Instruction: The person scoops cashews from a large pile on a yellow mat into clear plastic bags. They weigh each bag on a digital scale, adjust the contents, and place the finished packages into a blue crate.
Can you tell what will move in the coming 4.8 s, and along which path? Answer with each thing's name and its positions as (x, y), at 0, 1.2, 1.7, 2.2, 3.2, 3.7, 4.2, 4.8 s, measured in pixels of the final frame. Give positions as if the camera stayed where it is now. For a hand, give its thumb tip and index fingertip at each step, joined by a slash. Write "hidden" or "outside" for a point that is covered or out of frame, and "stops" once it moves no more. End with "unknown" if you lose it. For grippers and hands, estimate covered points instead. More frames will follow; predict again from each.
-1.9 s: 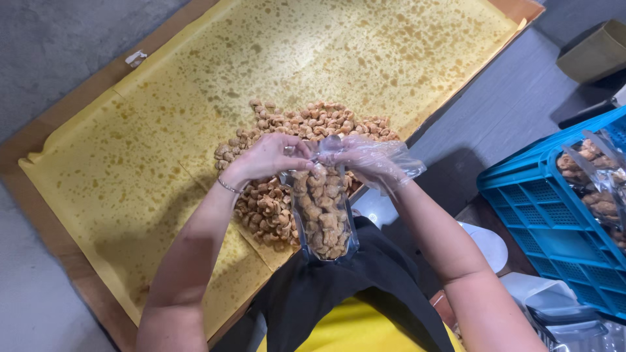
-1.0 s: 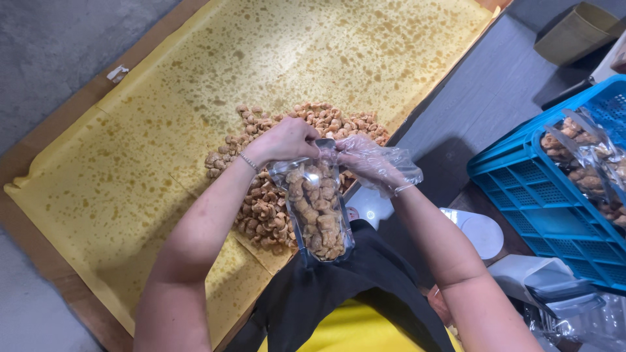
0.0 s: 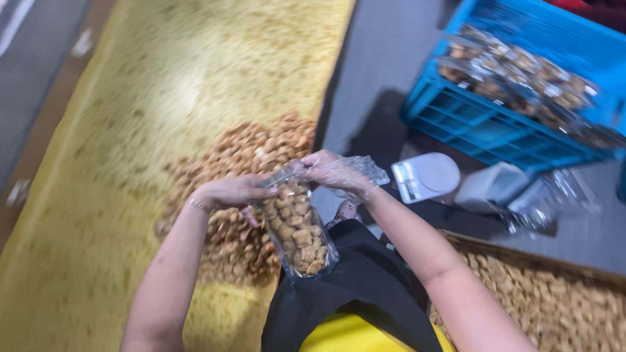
clear zip pouch of cashews: (296, 223) (602, 30) outside outside outside hidden hidden hidden
clear silver-backed zip pouch: hidden hidden hidden (543, 167) (510, 87) (329, 64) (193, 135) (212, 170)
left hand: (277, 191)/(288, 183) (527, 61)/(554, 49) (585, 62)/(577, 65) (555, 171)/(550, 153) (504, 84)/(498, 86) (329, 86)/(318, 92) (224, 151)/(223, 144) (219, 185)/(191, 161)
right hand: (294, 173)/(291, 177) (563, 67)/(560, 53) outside (544, 179)/(553, 175) (540, 114)/(536, 109) (333, 68)/(329, 82) (229, 151)/(236, 157) (219, 169)/(229, 174)

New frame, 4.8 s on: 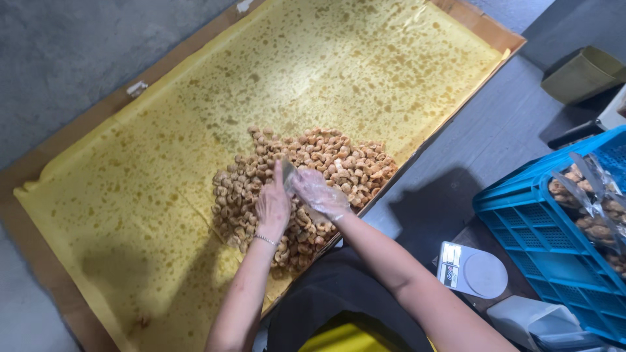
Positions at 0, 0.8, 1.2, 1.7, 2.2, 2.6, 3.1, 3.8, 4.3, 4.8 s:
clear silver-backed zip pouch: (288, 176) (278, 156) (279, 164) (290, 166) (299, 164) (302, 158) (277, 190) (232, 253) (229, 332) (232, 247)
left hand: (286, 192)/(277, 160) (238, 177)/(237, 173) (244, 168)/(248, 169) (246, 173)/(251, 174) (262, 171)/(265, 167) (285, 159)/(293, 143) (265, 209)/(258, 186) (233, 277)/(214, 261) (239, 351)/(213, 344) (233, 266)/(212, 247)
right hand: (294, 179)/(298, 187) (320, 153)/(317, 150) (310, 163)/(303, 156) (325, 163)/(324, 161) (322, 160)/(313, 157) (313, 147)/(303, 137) (329, 172)/(322, 168) (248, 204)/(241, 209) (150, 331)/(147, 326) (258, 168)/(256, 166)

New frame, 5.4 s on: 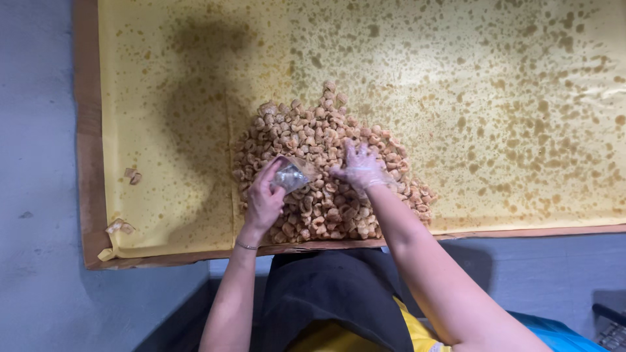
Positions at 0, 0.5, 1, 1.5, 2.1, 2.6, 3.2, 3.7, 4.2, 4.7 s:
clear silver-backed zip pouch: (292, 175) (304, 160) (374, 159) (403, 160) (388, 158) (388, 155) (407, 161) (413, 165) (417, 167) (422, 165)
left hand: (279, 189)/(280, 160) (289, 176)/(291, 146) (370, 166)/(379, 135) (397, 176)/(402, 139) (377, 165)/(391, 136) (377, 164)/(390, 135) (396, 173)/(406, 139) (404, 186)/(418, 143) (410, 178)/(424, 145) (410, 175)/(425, 143)
right hand: (333, 172)/(348, 146) (351, 182)/(351, 168) (429, 145)/(433, 134) (453, 147)/(449, 144) (407, 191)/(439, 191) (396, 192)/(404, 177) (469, 171)/(475, 161) (449, 154)/(450, 149) (446, 161)/(435, 150) (447, 173)/(450, 154)

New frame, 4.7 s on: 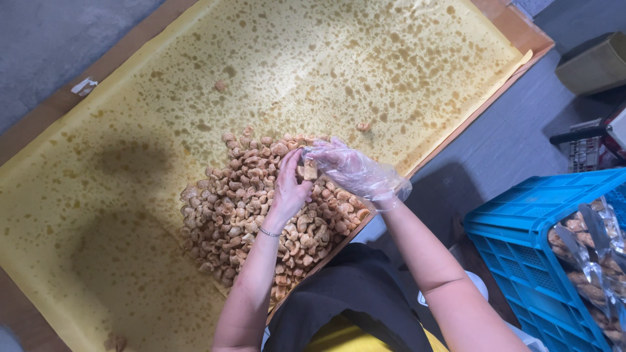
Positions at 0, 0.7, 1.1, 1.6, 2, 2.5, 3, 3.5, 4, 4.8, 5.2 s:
clear silver-backed zip pouch: (308, 168) (309, 172) (305, 183) (288, 194) (272, 199) (291, 179) (298, 186) (284, 177) (274, 177) (275, 194) (277, 192)
left hand: (305, 184)/(297, 151) (308, 188)/(298, 153) (297, 197)/(294, 164) (279, 209)/(277, 176) (272, 217)/(263, 181) (302, 195)/(274, 164) (284, 198)/(286, 173) (272, 191)/(272, 165) (267, 192)/(263, 165) (278, 205)/(265, 172) (265, 199)/(260, 170)
right hand: (318, 167)/(309, 151) (317, 166)/(309, 139) (379, 130)/(385, 123) (340, 186)/(356, 179) (313, 168)/(311, 161) (301, 156)/(308, 144) (372, 112)/(374, 103) (366, 107)/(371, 101) (311, 176)/(307, 164) (283, 175)/(277, 180) (303, 160)/(296, 154)

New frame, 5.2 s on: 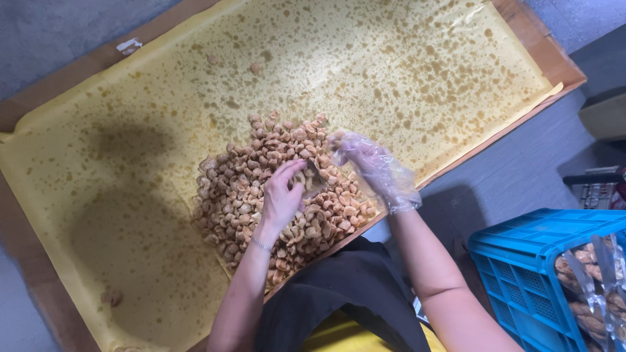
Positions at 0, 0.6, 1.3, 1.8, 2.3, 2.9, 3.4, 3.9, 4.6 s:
clear silver-backed zip pouch: (308, 180) (315, 175) (328, 154) (325, 168) (338, 181) (515, 292) outside outside outside
left hand: (295, 184)/(295, 155) (300, 186)/(309, 155) (317, 161)/(325, 134) (314, 177)/(324, 153) (324, 188)/(342, 165) (510, 286)/(535, 284) (579, 346)/(601, 351) (557, 346)/outside outside
right hand: (344, 151)/(335, 145) (368, 186)/(375, 189) (360, 151)/(358, 139) (376, 135)/(376, 116) (374, 177)/(374, 162) (554, 329)/(551, 316) outside outside outside

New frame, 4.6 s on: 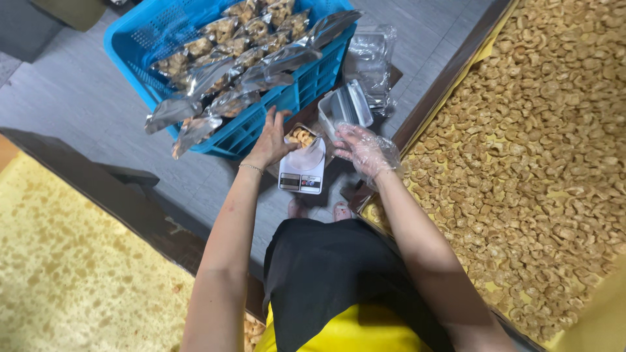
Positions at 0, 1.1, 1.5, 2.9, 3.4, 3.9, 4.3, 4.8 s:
clear silver-backed zip pouch: (302, 142) (277, 120) (237, 198) outside outside outside outside outside
left hand: (300, 148)/(289, 112) (249, 101)/(234, 109) (201, 240)/(177, 237) outside outside outside outside outside
right hand: (343, 133)/(339, 128) (331, 147)/(311, 141) (292, 182)/(276, 177) outside outside outside outside outside

